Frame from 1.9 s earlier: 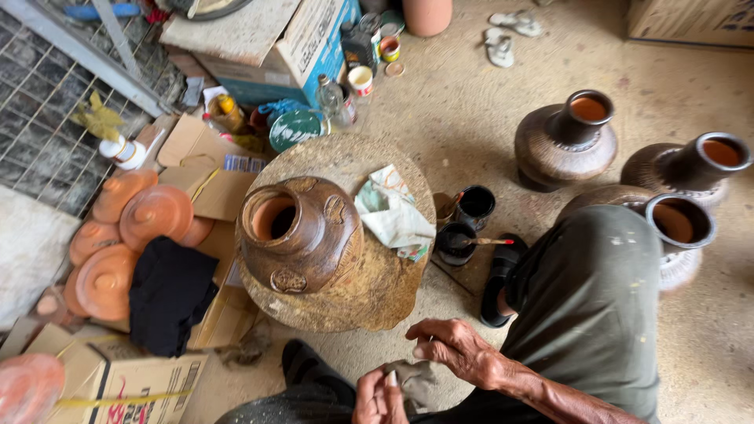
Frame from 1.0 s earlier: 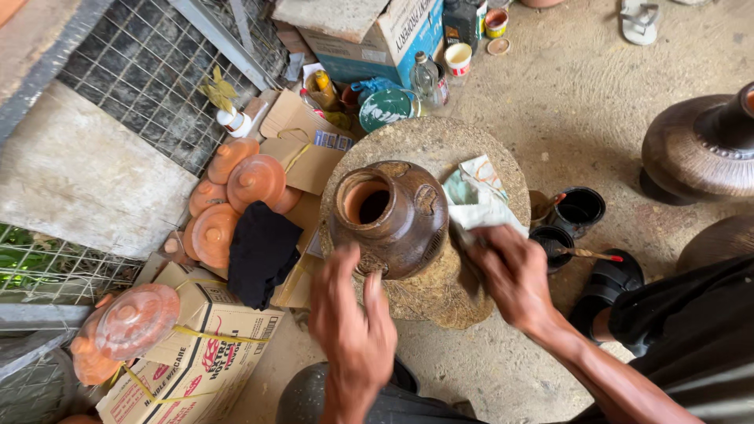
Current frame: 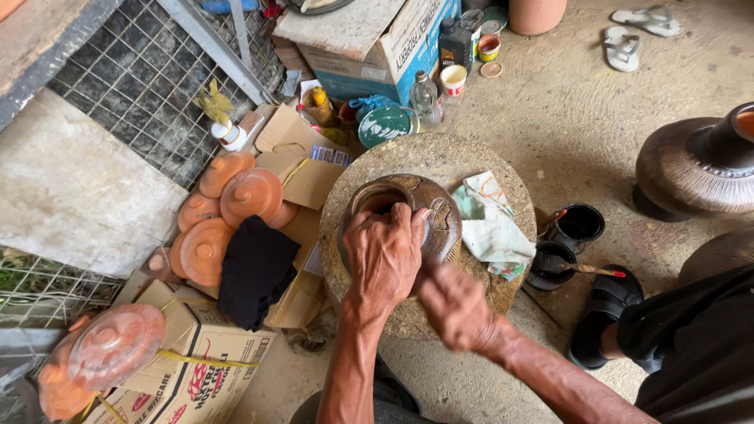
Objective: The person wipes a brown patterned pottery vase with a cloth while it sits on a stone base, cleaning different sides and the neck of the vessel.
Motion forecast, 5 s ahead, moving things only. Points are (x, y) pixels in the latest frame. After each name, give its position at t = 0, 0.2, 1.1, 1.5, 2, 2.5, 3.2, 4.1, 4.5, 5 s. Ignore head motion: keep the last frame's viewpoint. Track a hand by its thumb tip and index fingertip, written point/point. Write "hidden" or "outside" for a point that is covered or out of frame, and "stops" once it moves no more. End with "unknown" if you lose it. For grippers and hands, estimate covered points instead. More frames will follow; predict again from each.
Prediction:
brown patterned pottery vase: (410, 221) (411, 217) (409, 228) (406, 225) (405, 226) (383, 245) (368, 254) (356, 258) (360, 253) (368, 247)
gray-brown wiping cloth: (426, 274) (425, 271) (454, 218) (437, 214) (432, 231) (438, 245) (428, 237) (401, 244) (398, 234) (384, 248)
left hand: (425, 210)/(409, 226) (424, 208)/(408, 226) (421, 212)/(405, 230) (423, 220)/(406, 236) (417, 233)/(399, 250) (372, 241)/(362, 251) (335, 252)/(324, 262) (304, 251)/(305, 272) (317, 254)/(315, 278) (351, 258)/(343, 272)
right hand: (436, 320)/(416, 274) (438, 276)/(416, 255) (478, 218)/(466, 220) (434, 239)/(432, 219) (429, 266)/(430, 234) (453, 254)/(445, 248) (440, 232)/(430, 243) (418, 246)/(408, 252) (412, 251)/(403, 252) (407, 271)/(388, 255)

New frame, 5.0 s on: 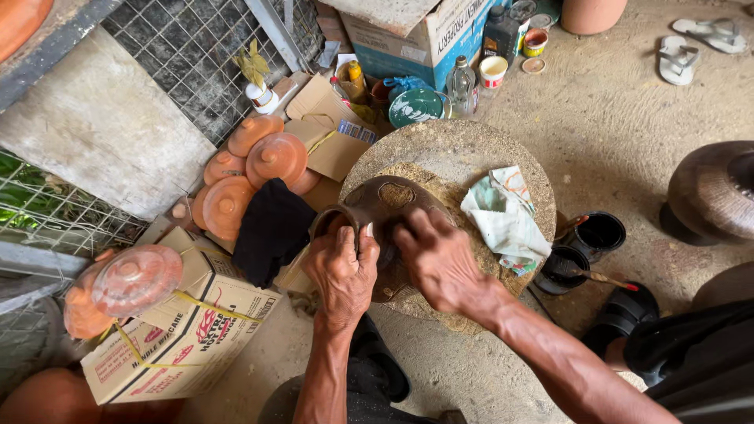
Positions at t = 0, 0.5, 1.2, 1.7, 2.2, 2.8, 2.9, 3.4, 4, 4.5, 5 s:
brown patterned pottery vase: (384, 226) (385, 246) (378, 237) (381, 241) (384, 242) (369, 241) (374, 243) (372, 242) (380, 248) stops
gray-brown wiping cloth: (401, 227) (419, 214) (421, 203) (416, 243) (399, 271) (417, 218) (434, 227) (428, 237) (464, 277) (442, 257) (447, 267)
left hand: (367, 233)/(358, 246) (375, 235)/(365, 247) (343, 220)/(335, 240) (338, 219)/(331, 241) (329, 224)/(325, 246) (316, 223)/(315, 239) (316, 224)/(315, 236) (313, 224)/(313, 241) (307, 226)/(309, 238) stops
right hand: (420, 253)/(404, 235) (428, 216)/(420, 218) (432, 203)/(424, 208) (421, 262)/(411, 242) (416, 274)/(400, 261) (431, 217)/(422, 221) (435, 218)/(426, 219) (440, 238)/(434, 243) (468, 251)/(456, 259) (449, 245)/(440, 252) (451, 252)/(443, 265)

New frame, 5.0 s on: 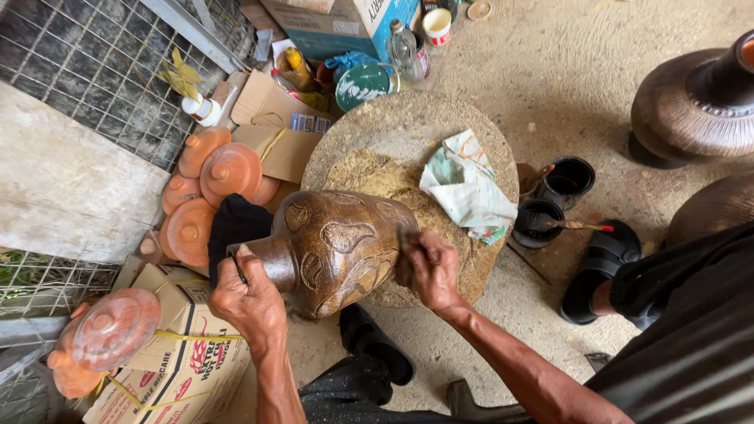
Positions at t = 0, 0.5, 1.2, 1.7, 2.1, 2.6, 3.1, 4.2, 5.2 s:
gray-brown wiping cloth: (406, 254) (403, 262) (407, 255) (416, 248) (418, 262) (421, 251) (405, 248) (398, 266) (384, 240)
left hand: (242, 246)/(251, 259) (238, 245)/(250, 266) (233, 250)/(247, 274) (239, 257)/(254, 271) (239, 246)/(248, 269) (234, 253)/(248, 279) (243, 250)/(255, 282) (248, 246)/(257, 275) (262, 246)/(266, 275)
right hand: (408, 238)/(402, 254) (408, 246)/(405, 258) (414, 238)/(407, 252) (423, 225)/(415, 235) (426, 245)/(417, 258) (427, 231)/(417, 240) (418, 229)/(412, 239) (402, 244)/(391, 253) (386, 221)/(381, 233)

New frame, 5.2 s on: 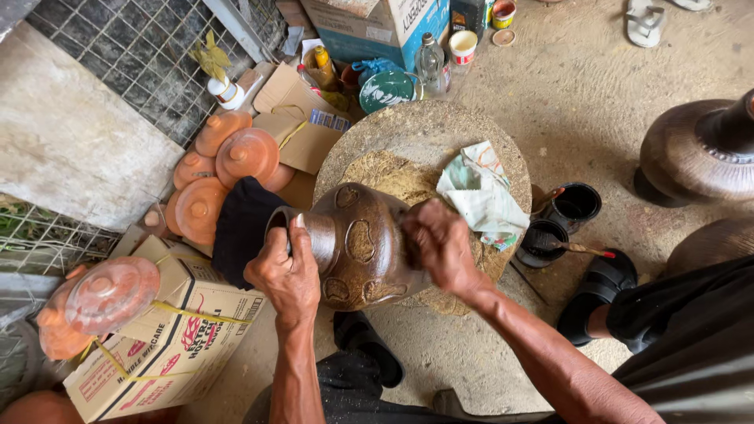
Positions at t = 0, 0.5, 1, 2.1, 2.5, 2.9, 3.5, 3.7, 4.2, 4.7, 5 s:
brown patterned pottery vase: (357, 245) (349, 242) (355, 243) (392, 244) (419, 247) (427, 261) (477, 246) (477, 246) (445, 238) (433, 233) (432, 231)
gray-brown wiping cloth: (410, 232) (398, 242) (403, 242) (429, 257) (517, 250) (536, 236) (575, 218) (573, 223) (469, 227) (463, 253) (464, 248)
left hand: (297, 219)/(295, 248) (306, 211)/(300, 240) (303, 211)/(302, 239) (373, 206)/(364, 234) (419, 212)/(407, 237) (423, 236)/(392, 235) (575, 306)/(538, 282) (576, 306)/(541, 280) (410, 205)/(376, 189) (378, 209)/(374, 179) (376, 212)/(372, 181)
right hand: (415, 214)/(408, 225) (407, 234)/(399, 242) (407, 248)/(401, 249) (435, 283)/(425, 262) (521, 223)/(519, 226) (550, 203)/(539, 204) (587, 196)/(595, 195) (584, 197)/(592, 197) (480, 245)/(458, 235) (471, 266)/(456, 254) (471, 260)/(464, 251)

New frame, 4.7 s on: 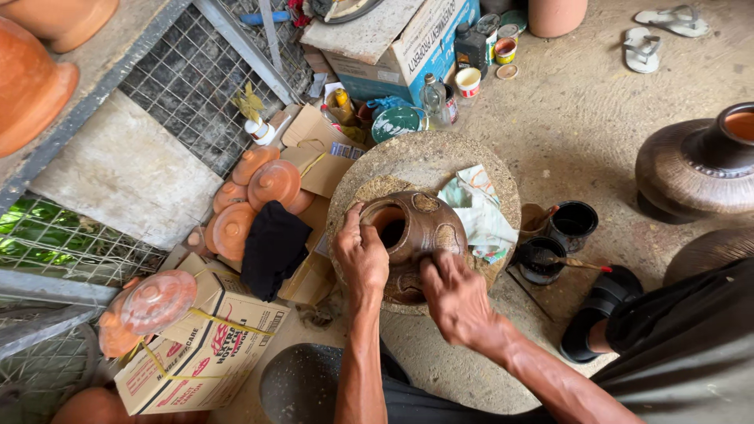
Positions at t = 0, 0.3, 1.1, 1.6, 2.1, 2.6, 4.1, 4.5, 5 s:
gray-brown wiping cloth: (432, 259) (433, 255) (421, 238) (428, 236) (436, 263) (499, 262) (452, 224) (459, 222) (465, 238)
left hand: (364, 225)/(362, 201) (363, 227)/(361, 204) (363, 231)/(363, 206) (363, 228)/(361, 205) (364, 227)/(362, 204) (366, 229)/(364, 202) (415, 185)/(389, 181) (411, 188)/(383, 179) (413, 192)/(378, 181)
right hand: (439, 270)/(427, 260) (439, 265)/(434, 258) (418, 245)/(414, 239) (429, 247)/(425, 237) (441, 288)/(437, 272) (510, 238)/(500, 241) (454, 231)/(449, 222) (466, 217)/(456, 221) (469, 236)/(461, 241)

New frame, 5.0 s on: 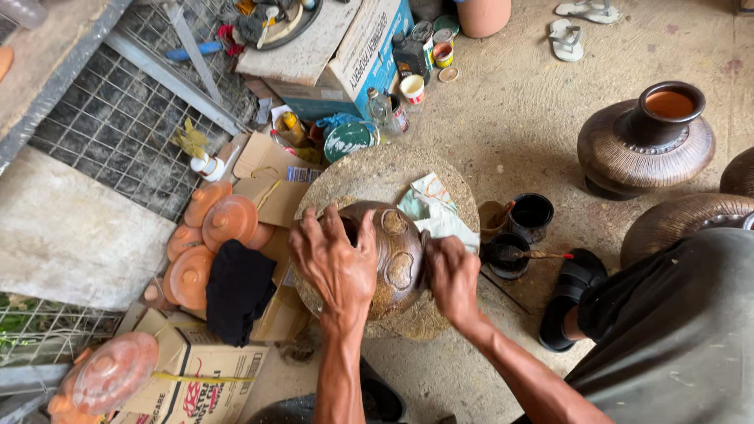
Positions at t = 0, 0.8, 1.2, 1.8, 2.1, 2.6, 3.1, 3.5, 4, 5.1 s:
brown patterned pottery vase: (378, 257) (339, 255) (323, 270) (317, 273) (319, 280) (317, 277) (324, 283) (324, 278) (322, 286) (326, 289)
gray-brown wiping cloth: (429, 247) (391, 245) (351, 259) (335, 262) (339, 261) (362, 244) (360, 271) (353, 275) (382, 253) (371, 305)
left hand: (367, 212)/(329, 205) (295, 223)/(293, 251) (250, 252)/(260, 274) (250, 258)/(261, 284) (246, 263)/(257, 285) (242, 268)/(256, 288) (243, 272)/(257, 294) (241, 272)/(256, 294) (241, 278)/(257, 302) (239, 272)/(250, 301)
right hand: (432, 245)/(426, 251) (399, 250)/(394, 259) (355, 279)/(352, 281) (354, 273)/(354, 271) (356, 255)/(349, 268) (366, 252)/(364, 256) (370, 282)/(358, 278) (361, 288)/(348, 294) (391, 243)/(379, 247) (373, 299)/(363, 292)

